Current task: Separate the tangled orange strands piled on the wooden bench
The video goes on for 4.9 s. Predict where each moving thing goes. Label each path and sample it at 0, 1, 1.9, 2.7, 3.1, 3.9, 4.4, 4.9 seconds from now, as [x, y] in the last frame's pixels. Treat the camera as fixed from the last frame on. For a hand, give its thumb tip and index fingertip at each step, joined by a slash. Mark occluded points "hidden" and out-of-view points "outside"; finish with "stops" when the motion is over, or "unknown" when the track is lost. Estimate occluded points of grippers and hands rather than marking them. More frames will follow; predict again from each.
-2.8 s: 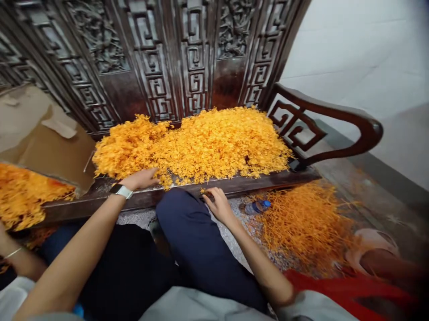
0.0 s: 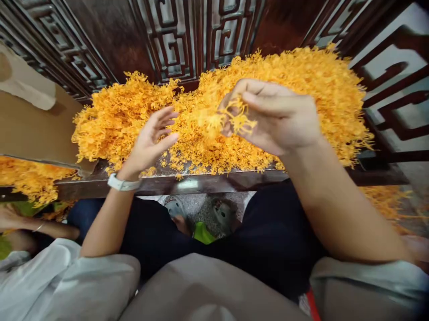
orange branching plastic sprig: hidden [165, 146] [178, 147] [187, 147] [191, 146] [194, 152] [168, 138] [166, 138]
left hand: [180, 145]/[178, 110] [167, 149]/[171, 147] [185, 146]/[182, 151] [187, 149]/[188, 150] [185, 152]/[192, 150] [201, 153]/[192, 160] [175, 126]/[175, 139] [152, 118]/[169, 126]
right hand: [234, 88]/[241, 108] [309, 17]/[296, 42] [260, 45]/[258, 62] [273, 51]/[281, 48] [199, 137]/[204, 137] [195, 144]/[199, 146] unknown

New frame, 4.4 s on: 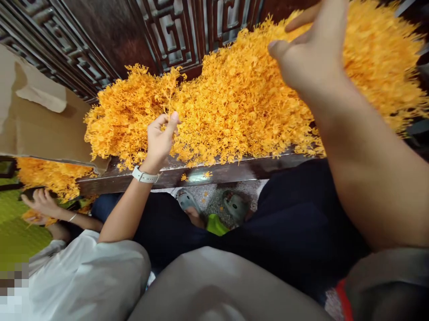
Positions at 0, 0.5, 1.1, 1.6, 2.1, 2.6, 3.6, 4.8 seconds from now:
orange branching plastic sprig: [170, 128] [169, 127] [135, 108] [134, 100] [114, 108] [150, 111] [122, 123] [138, 87]
left hand: [176, 113]/[178, 128] [152, 106]/[171, 115] [102, 86]/[129, 100] [119, 72]/[134, 91] [99, 90]/[114, 103] [130, 89]/[142, 99] [113, 110]/[109, 111] [120, 62]/[120, 73]

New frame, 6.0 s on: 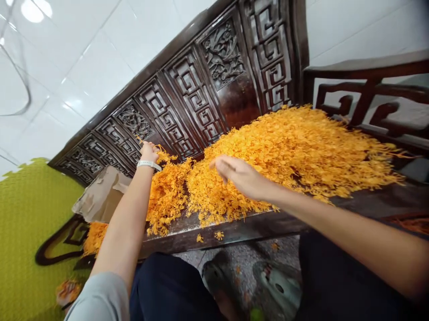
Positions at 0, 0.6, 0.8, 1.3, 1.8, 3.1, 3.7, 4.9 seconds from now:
orange branching plastic sprig: [154, 150] [200, 143] [213, 152] [207, 158] [202, 183] [185, 197] [188, 195] [183, 199]
left hand: [151, 134]/[150, 142] [200, 123]/[200, 138] [222, 156]/[211, 163] [210, 154]/[207, 157] [204, 180]/[200, 181] [183, 187]/[181, 195] [184, 188]/[182, 198] [182, 183]/[181, 191]
right hand: [213, 166]/[209, 173] [208, 146]/[207, 153] [221, 133]/[222, 146] [210, 163]/[213, 158] [209, 187]/[203, 178] [200, 178]/[200, 187] [199, 191]/[206, 195] [195, 196]/[198, 195]

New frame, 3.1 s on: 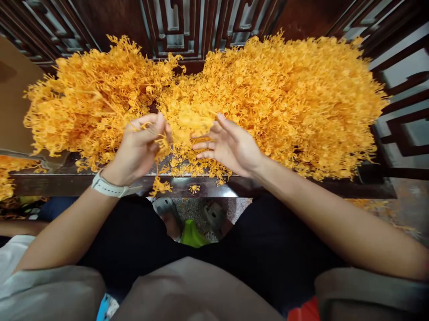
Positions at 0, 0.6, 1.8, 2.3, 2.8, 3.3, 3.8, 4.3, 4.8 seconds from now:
orange branching plastic sprig: [168, 143] [179, 143] [156, 142] [166, 154] [135, 126] [182, 155] [183, 149] [180, 104] [172, 69]
left hand: [165, 119]/[158, 136] [170, 123]/[160, 145] [161, 107]/[156, 125] [173, 104]/[165, 127] [124, 79]/[133, 115] [202, 150]/[195, 146] [201, 144]/[190, 155] [202, 105]/[176, 102] [195, 77]/[189, 87]
right hand: [214, 113]/[199, 128] [217, 146]/[221, 154] [202, 152]/[199, 148] [165, 189]/[201, 181] [223, 124]/[213, 151] [197, 142]/[209, 146] [207, 95]/[214, 120] [323, 7]/[305, 26] [169, 262]/[178, 254]

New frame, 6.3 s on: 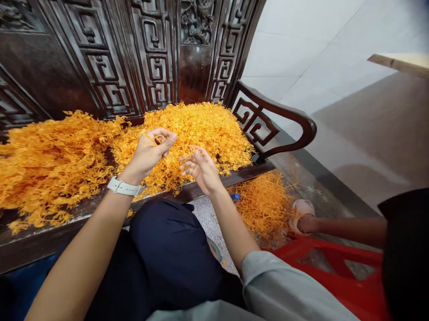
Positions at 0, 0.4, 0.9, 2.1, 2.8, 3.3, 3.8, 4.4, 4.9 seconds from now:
orange branching plastic sprig: [169, 146] [160, 146] [91, 128] [134, 134] [119, 133] [135, 139] [138, 138] [131, 139] [128, 134]
left hand: [180, 136]/[174, 140] [164, 131]/[154, 135] [105, 107]/[103, 121] [127, 125]/[129, 119] [114, 126]/[110, 124] [139, 130]/[140, 132] [133, 128]/[131, 130] [127, 129]/[121, 129] [133, 123]/[130, 123]
right hand: [195, 151]/[192, 149] [189, 158]/[194, 166] [196, 180]/[194, 177] [165, 142]/[164, 142] [127, 220]/[115, 234] [141, 162]/[149, 169] [164, 143]/[166, 141] [178, 168]/[164, 184] [148, 161]/[153, 173]

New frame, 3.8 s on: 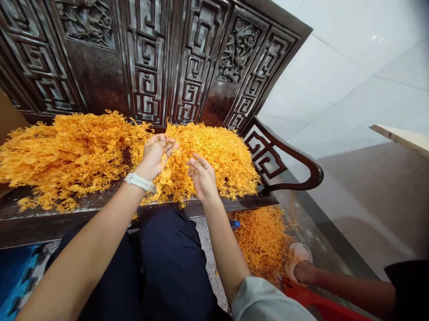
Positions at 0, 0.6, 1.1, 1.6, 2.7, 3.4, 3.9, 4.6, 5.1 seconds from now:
orange branching plastic sprig: [168, 144] [160, 143] [162, 139] hidden [168, 106] [120, 70] [154, 76] [167, 109] [92, 58]
left hand: [165, 134]/[166, 136] [159, 134]/[155, 133] [166, 130]/[165, 130] unknown
right hand: [192, 155]/[192, 153] [215, 181]/[194, 193] [175, 167]/[174, 179] [159, 241]/[162, 248] [209, 174]/[196, 182] [221, 252]/[208, 262] [195, 166]/[189, 172] [198, 193]/[188, 206] [163, 236]/[158, 247]

